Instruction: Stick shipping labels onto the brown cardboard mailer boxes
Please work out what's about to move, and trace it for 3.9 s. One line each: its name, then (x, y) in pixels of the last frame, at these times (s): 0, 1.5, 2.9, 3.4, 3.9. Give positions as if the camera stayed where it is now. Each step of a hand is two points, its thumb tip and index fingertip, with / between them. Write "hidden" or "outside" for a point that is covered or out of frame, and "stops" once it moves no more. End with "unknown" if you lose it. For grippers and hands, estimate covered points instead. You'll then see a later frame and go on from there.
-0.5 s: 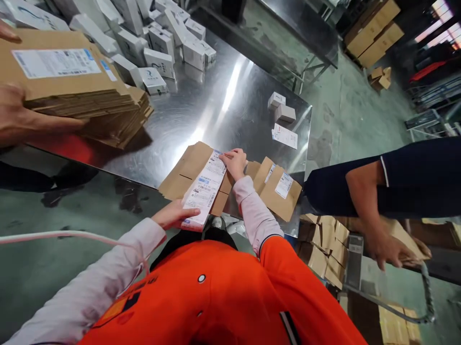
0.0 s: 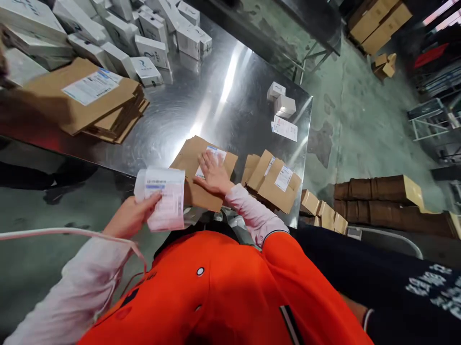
strip of shipping labels: (163, 197) (205, 201) (196, 164) (212, 168) (207, 204)
flat brown cardboard mailer: hidden (201, 169) (213, 179) (279, 178) (279, 178)
white shipping label: (212, 162) (281, 173) (281, 173) hidden hidden
white shipping label: hidden (202, 189) (212, 162) (279, 168) (279, 168)
left hand: (170, 194)/(169, 200) (207, 191)/(197, 201) (195, 163)/(194, 166) (215, 196)/(203, 182) (206, 197)/(199, 203)
right hand: (194, 179)/(195, 162) (210, 185)/(209, 187) (222, 181)/(233, 174) unknown

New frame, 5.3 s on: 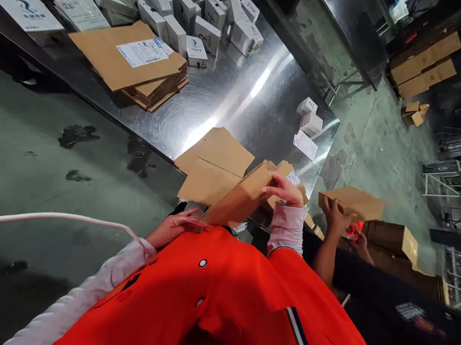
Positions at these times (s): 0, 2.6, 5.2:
strip of shipping labels: (193, 224) (192, 146) (214, 154)
stack of flat cardboard mailers: (241, 196) (231, 163) (229, 163)
left hand: (198, 223)/(201, 224) (201, 156)/(197, 157) (219, 145)/(217, 137)
right hand: (273, 205)/(269, 186) (228, 173)/(233, 170) (238, 173)/(249, 171)

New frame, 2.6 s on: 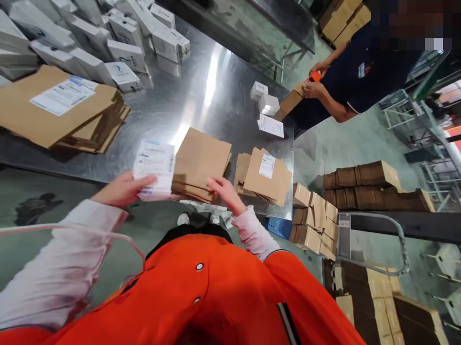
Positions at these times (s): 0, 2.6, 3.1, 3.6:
strip of shipping labels: (155, 171) (184, 168) (201, 182) (197, 194)
flat brown cardboard mailer: (200, 161) (204, 165) (265, 172) (265, 172)
white shipping label: hidden (207, 154) (261, 159) (261, 159)
left hand: (166, 177)/(166, 178) (184, 158)/(180, 152) (207, 185)/(199, 184) (203, 189)/(198, 190)
right hand: (203, 180)/(209, 176) (216, 176)/(227, 170) (225, 170)/(232, 156) (203, 177)/(202, 179)

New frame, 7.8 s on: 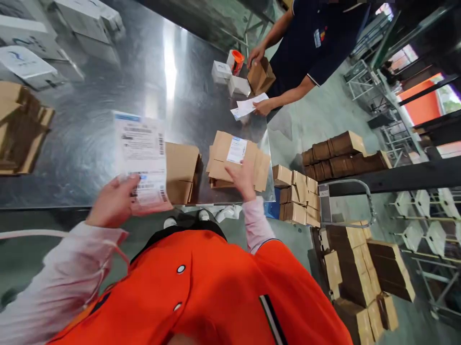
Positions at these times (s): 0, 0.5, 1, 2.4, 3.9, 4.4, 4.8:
strip of shipping labels: (141, 163) (148, 192) (163, 192) (137, 155) (143, 216) (145, 185) (148, 189)
flat brown cardboard mailer: (179, 171) (179, 171) (179, 171) (232, 158) (233, 158) (233, 158) hidden
flat brown cardboard mailer: hidden hidden hidden (170, 174) (170, 174) (170, 169) (229, 155)
white shipping label: hidden hidden (169, 168) (232, 147) (233, 151) (233, 151) hidden
white shipping label: hidden hidden hidden hidden (163, 162) (164, 157) (229, 143)
left hand: (138, 175)/(142, 182) (148, 188)/(147, 189) unknown
right hand: (230, 166)/(240, 159) (150, 199)/(154, 185) (168, 155)/(170, 155) (241, 159)/(249, 154) (158, 156)/(159, 140) (182, 189)/(192, 178) (242, 166)/(247, 157)

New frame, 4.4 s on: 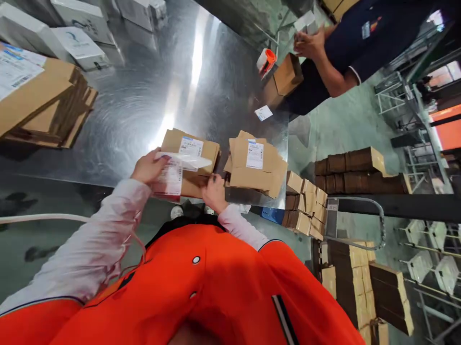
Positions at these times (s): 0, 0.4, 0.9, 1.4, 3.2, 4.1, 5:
strip of shipping labels: (170, 174) (173, 179) (178, 188) (185, 184) (180, 172) (182, 185) (167, 160)
flat brown cardboard mailer: (191, 162) (251, 158) (258, 165) (258, 165) hidden hidden hidden
flat brown cardboard mailer: hidden hidden hidden hidden (206, 168) (206, 168) (193, 166)
white shipping label: (190, 150) (254, 147) (260, 157) (260, 157) hidden hidden hidden
white shipping label: hidden hidden hidden (193, 159) (263, 151) stops
right hand: (201, 183)/(211, 175) (262, 172)/(268, 164) (176, 196)/(177, 184) (194, 149)/(196, 148) unknown

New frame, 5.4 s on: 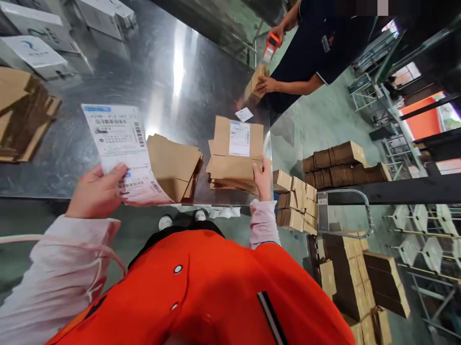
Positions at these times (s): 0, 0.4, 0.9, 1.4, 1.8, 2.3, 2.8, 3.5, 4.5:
strip of shipping labels: (122, 155) (162, 195) (160, 195) (160, 185) (131, 211) (146, 155) (137, 143) (157, 194) (138, 204)
flat brown cardboard mailer: (237, 149) (241, 159) (241, 159) (241, 159) (241, 159) (241, 159) hidden hidden hidden
flat brown cardboard mailer: (173, 167) (173, 167) (173, 167) (173, 167) (173, 167) (175, 170) (239, 151) (239, 159) (239, 159)
white shipping label: (240, 138) (243, 150) (243, 150) (243, 150) (243, 150) (243, 150) hidden hidden hidden
white shipping label: hidden hidden (159, 188) (175, 161) (176, 159) (177, 159) (244, 140) (242, 149) (242, 149)
white shipping label: hidden hidden hidden hidden hidden hidden hidden (154, 188) (175, 156)
left hand: (132, 167)/(132, 166) (163, 194)/(159, 189) (156, 182)/(144, 196) (156, 199)/(157, 199) (126, 224)/(124, 229) (142, 157)/(141, 161) (143, 157)/(139, 153) (154, 188)/(149, 195) (136, 221)/(136, 223)
right hand: (251, 162)/(261, 156) (158, 197)/(160, 194) (161, 180)/(161, 181) (181, 146)/(183, 148) (160, 156)/(167, 143) (177, 182)/(186, 171) (257, 153)/(256, 154) (158, 184)/(160, 184) (155, 176)/(151, 161)

